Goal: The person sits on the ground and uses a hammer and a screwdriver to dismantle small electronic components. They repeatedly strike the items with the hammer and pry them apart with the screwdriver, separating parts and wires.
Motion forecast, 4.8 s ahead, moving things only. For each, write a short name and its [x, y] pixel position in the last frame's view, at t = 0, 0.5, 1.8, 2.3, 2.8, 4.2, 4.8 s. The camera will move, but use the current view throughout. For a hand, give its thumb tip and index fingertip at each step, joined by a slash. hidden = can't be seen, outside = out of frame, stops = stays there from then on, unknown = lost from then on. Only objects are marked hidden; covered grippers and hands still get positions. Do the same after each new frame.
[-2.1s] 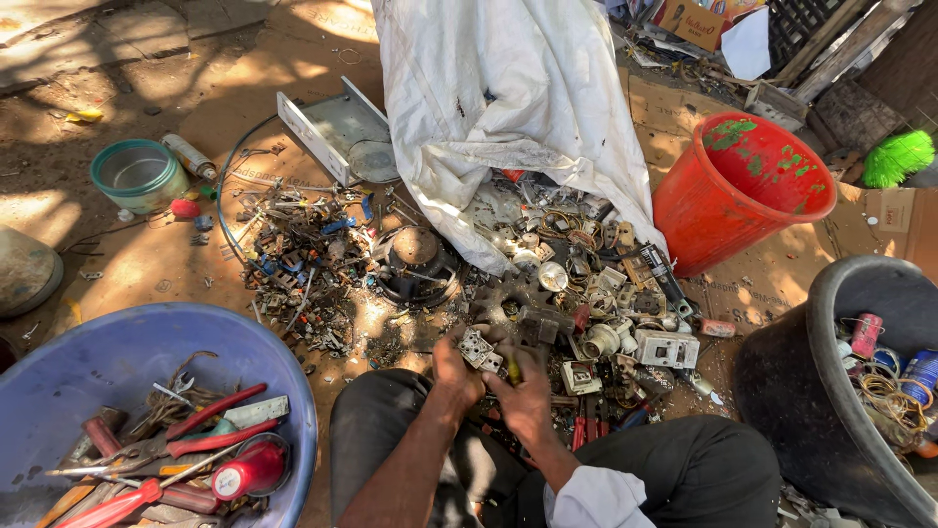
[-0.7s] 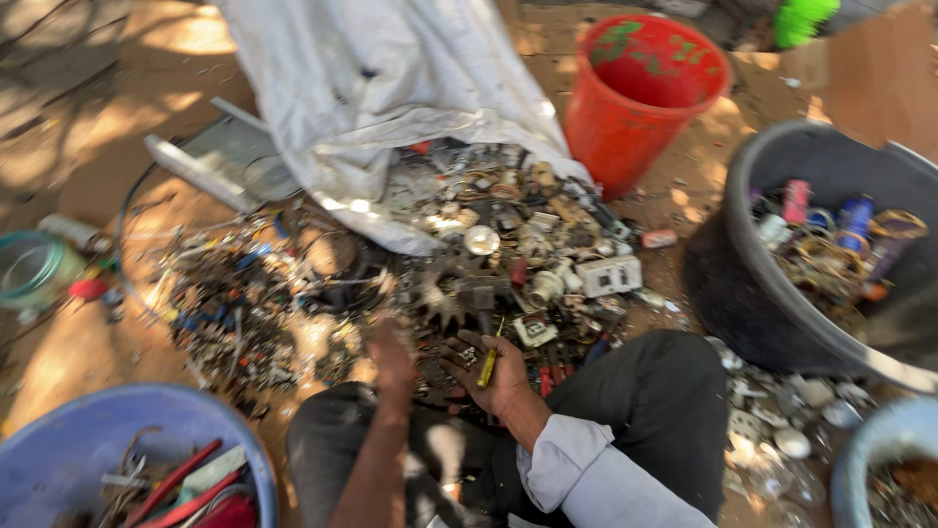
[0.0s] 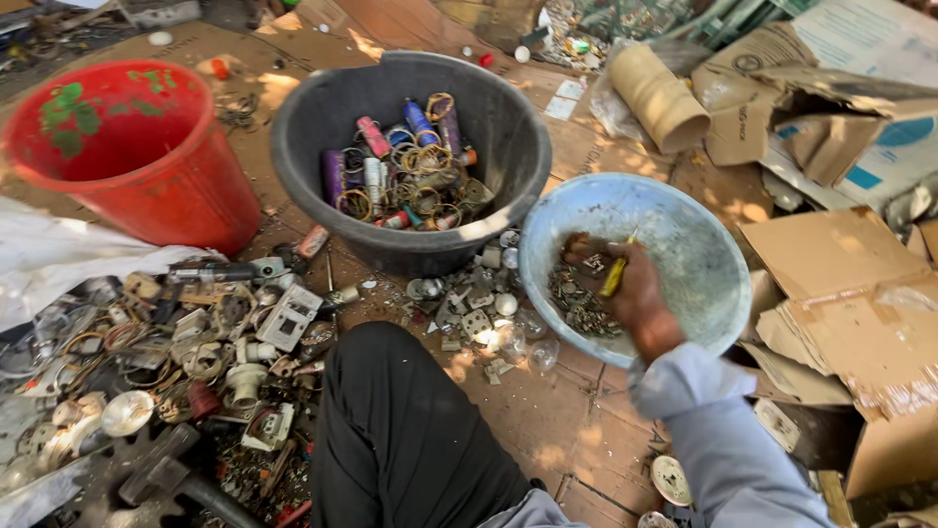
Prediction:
yellow-handled screwdriver: [617, 270] [494, 434] [237, 382] [260, 415] [260, 382] [231, 522] [232, 525]
square white switch housing: [268, 425] [268, 425] [268, 425] [270, 442] [228, 417] outside outside
left hand: [204, 467]/[224, 445] [403, 393]/[415, 384] [152, 517]/[137, 516] [153, 516]/[144, 514] [159, 526]/[168, 503] [144, 525]/[180, 499] outside/[184, 506]
right hand: [616, 248]/[594, 240] [490, 405]/[481, 411] [242, 391]/[247, 382] [287, 415]/[296, 414] [262, 420]/[283, 411] [224, 519]/outside outside/[229, 523]

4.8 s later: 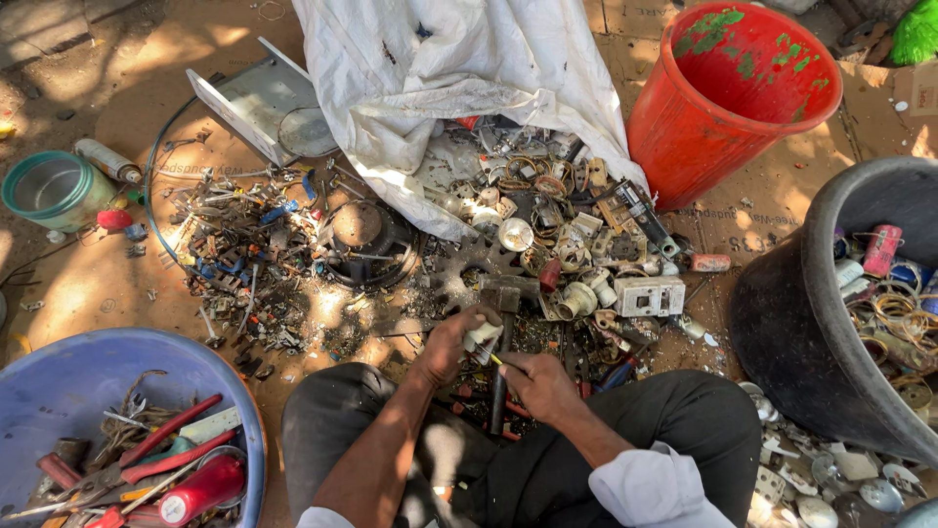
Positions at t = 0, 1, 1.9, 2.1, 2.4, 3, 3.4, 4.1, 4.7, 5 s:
yellow-handled screwdriver: [503, 365] [505, 349] [504, 346] [505, 351] [509, 351] [503, 353] [509, 356] [510, 352] stops
left hand: [481, 317]/[500, 322] [476, 307]/[497, 316] [473, 304]/[493, 313] [466, 303]/[487, 308] [465, 305]/[485, 306] [469, 305]/[493, 311] [481, 314]/[501, 325] [476, 311]/[496, 316] stops
right hand: [504, 369]/[499, 360] [506, 357]/[521, 346] [509, 358]/[516, 343] [505, 361]/[515, 349] [507, 357]/[512, 348] [510, 353]/[511, 373] [508, 362]/[515, 358] [507, 359]/[525, 341] stops

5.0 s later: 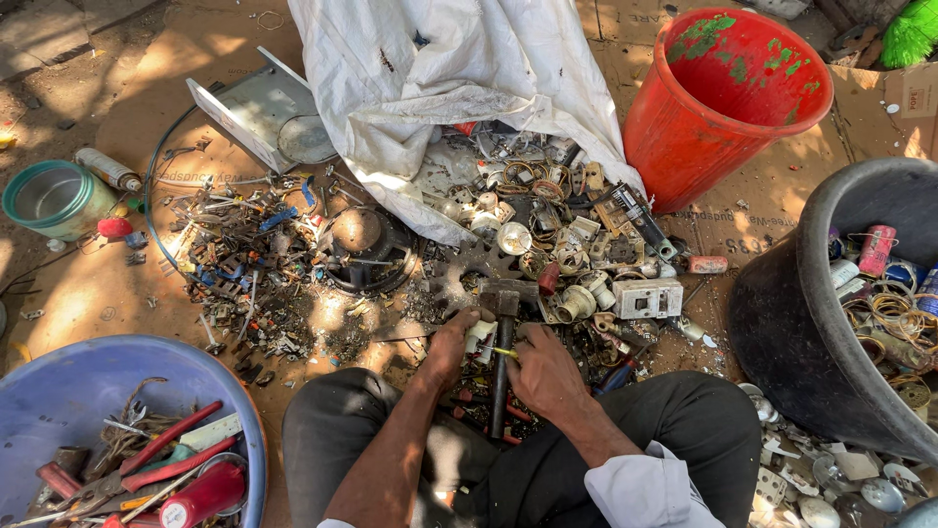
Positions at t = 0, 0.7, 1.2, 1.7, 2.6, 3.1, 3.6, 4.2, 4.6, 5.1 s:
yellow-handled screwdriver: [504, 352] [507, 354] [522, 352] [537, 351] [543, 344] [537, 337] [544, 346] [539, 348] [524, 354] [494, 372]
square white switch housing: [481, 339] [478, 340] [483, 347] [485, 360] [453, 313] hidden hidden hidden hidden hidden
small white switch rocker: hidden hidden [500, 345] [507, 330] [525, 312] [513, 332] [503, 343] [492, 338] [494, 355] [465, 352]
left hand: [472, 313]/[492, 319] [464, 312]/[488, 318] [468, 314]/[493, 321] [487, 316]/[499, 332] [429, 291]/[443, 293] [677, 443]/[688, 408] [504, 350]/[507, 335] [473, 340]/[489, 334] [478, 340]/[500, 347] [459, 330]/[470, 338]
right hand: [508, 361]/[515, 343] [495, 360]/[505, 344] [520, 338]/[518, 347] [519, 330]/[516, 335] [527, 321]/[524, 320] [512, 344]/[512, 333] [516, 352]/[514, 349] [509, 361]/[513, 346] [495, 363]/[500, 347] [497, 387]/[484, 369]

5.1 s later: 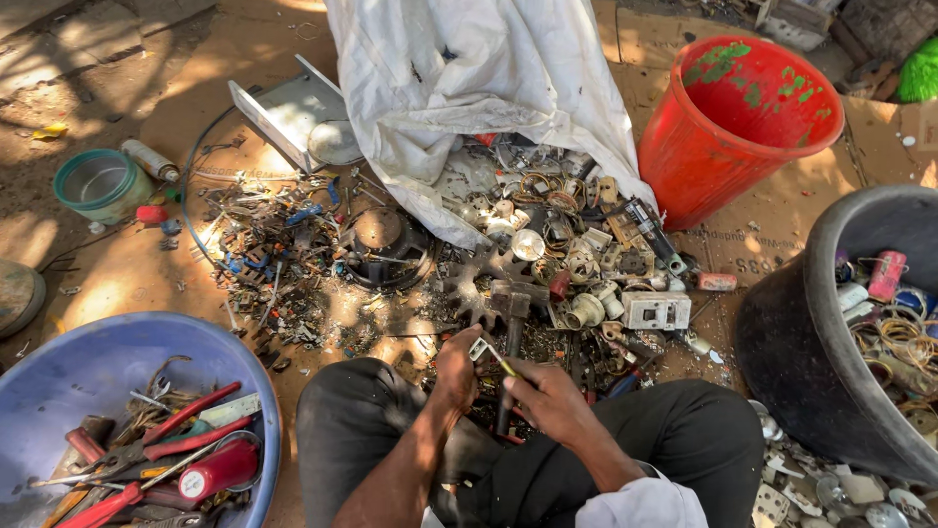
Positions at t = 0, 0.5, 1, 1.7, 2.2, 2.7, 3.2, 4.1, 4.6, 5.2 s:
left hand: [473, 327]/[484, 336] [479, 328]/[491, 346] [484, 329]/[494, 348] [473, 322]/[479, 341] [479, 326]/[481, 337] [481, 328]/[490, 342] [453, 316]/[466, 334] [451, 318]/[468, 334] [457, 322]/[479, 335] [460, 321]/[484, 334]
right hand: [509, 380]/[497, 364] [505, 381]/[491, 377] [507, 381]/[499, 392] [513, 371]/[513, 355] [514, 376]/[517, 362] [517, 374]/[517, 365] [495, 388]/[500, 373] [490, 386]/[497, 375] [492, 380]/[498, 368] [495, 378]/[504, 376]

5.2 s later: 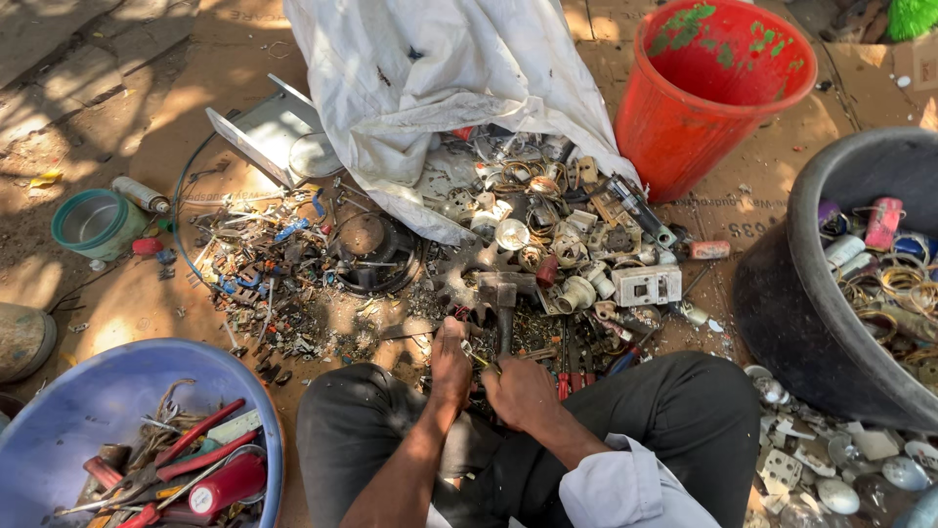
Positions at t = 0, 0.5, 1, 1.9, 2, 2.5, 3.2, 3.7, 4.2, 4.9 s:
yellow-handled screwdriver: [487, 364] [487, 361] [484, 358] [489, 361] [488, 359] [489, 355] [489, 356] [504, 361] [520, 366] [518, 364]
small metal terminal with red wire: hidden hidden hidden hidden hidden hidden hidden hidden [503, 352] [490, 337]
left hand: [448, 319]/[476, 329] [448, 320]/[472, 330] [446, 319]/[468, 331] [449, 321]/[476, 331] [450, 323]/[476, 332] [448, 322]/[476, 332] [435, 321]/[451, 329] [521, 367]/[508, 344] [461, 331]/[460, 326] [482, 340]/[486, 336]
right hand: [488, 372]/[497, 369] [488, 368]/[500, 363] [492, 367]/[498, 356] [491, 371]/[503, 357] [490, 368]/[501, 359] [499, 365]/[501, 353] [495, 366]/[501, 351] [505, 341]/[490, 350] [521, 344]/[498, 320] [503, 344]/[496, 327]

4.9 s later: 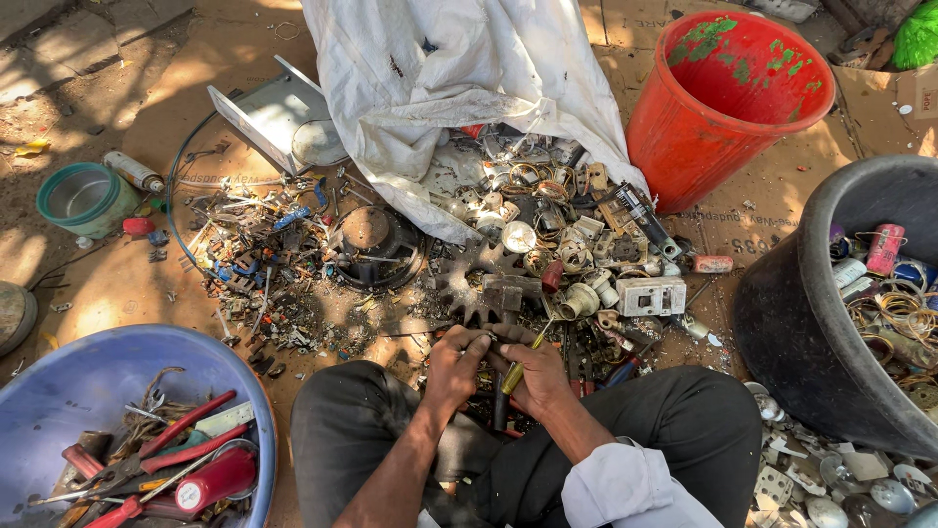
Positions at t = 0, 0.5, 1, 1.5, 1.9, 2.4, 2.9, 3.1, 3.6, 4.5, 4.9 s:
yellow-handled screwdriver: [519, 367] [525, 363] [526, 362] [526, 360] [533, 344] [532, 348] [526, 345] [525, 346] [524, 351] [539, 341] [530, 349]

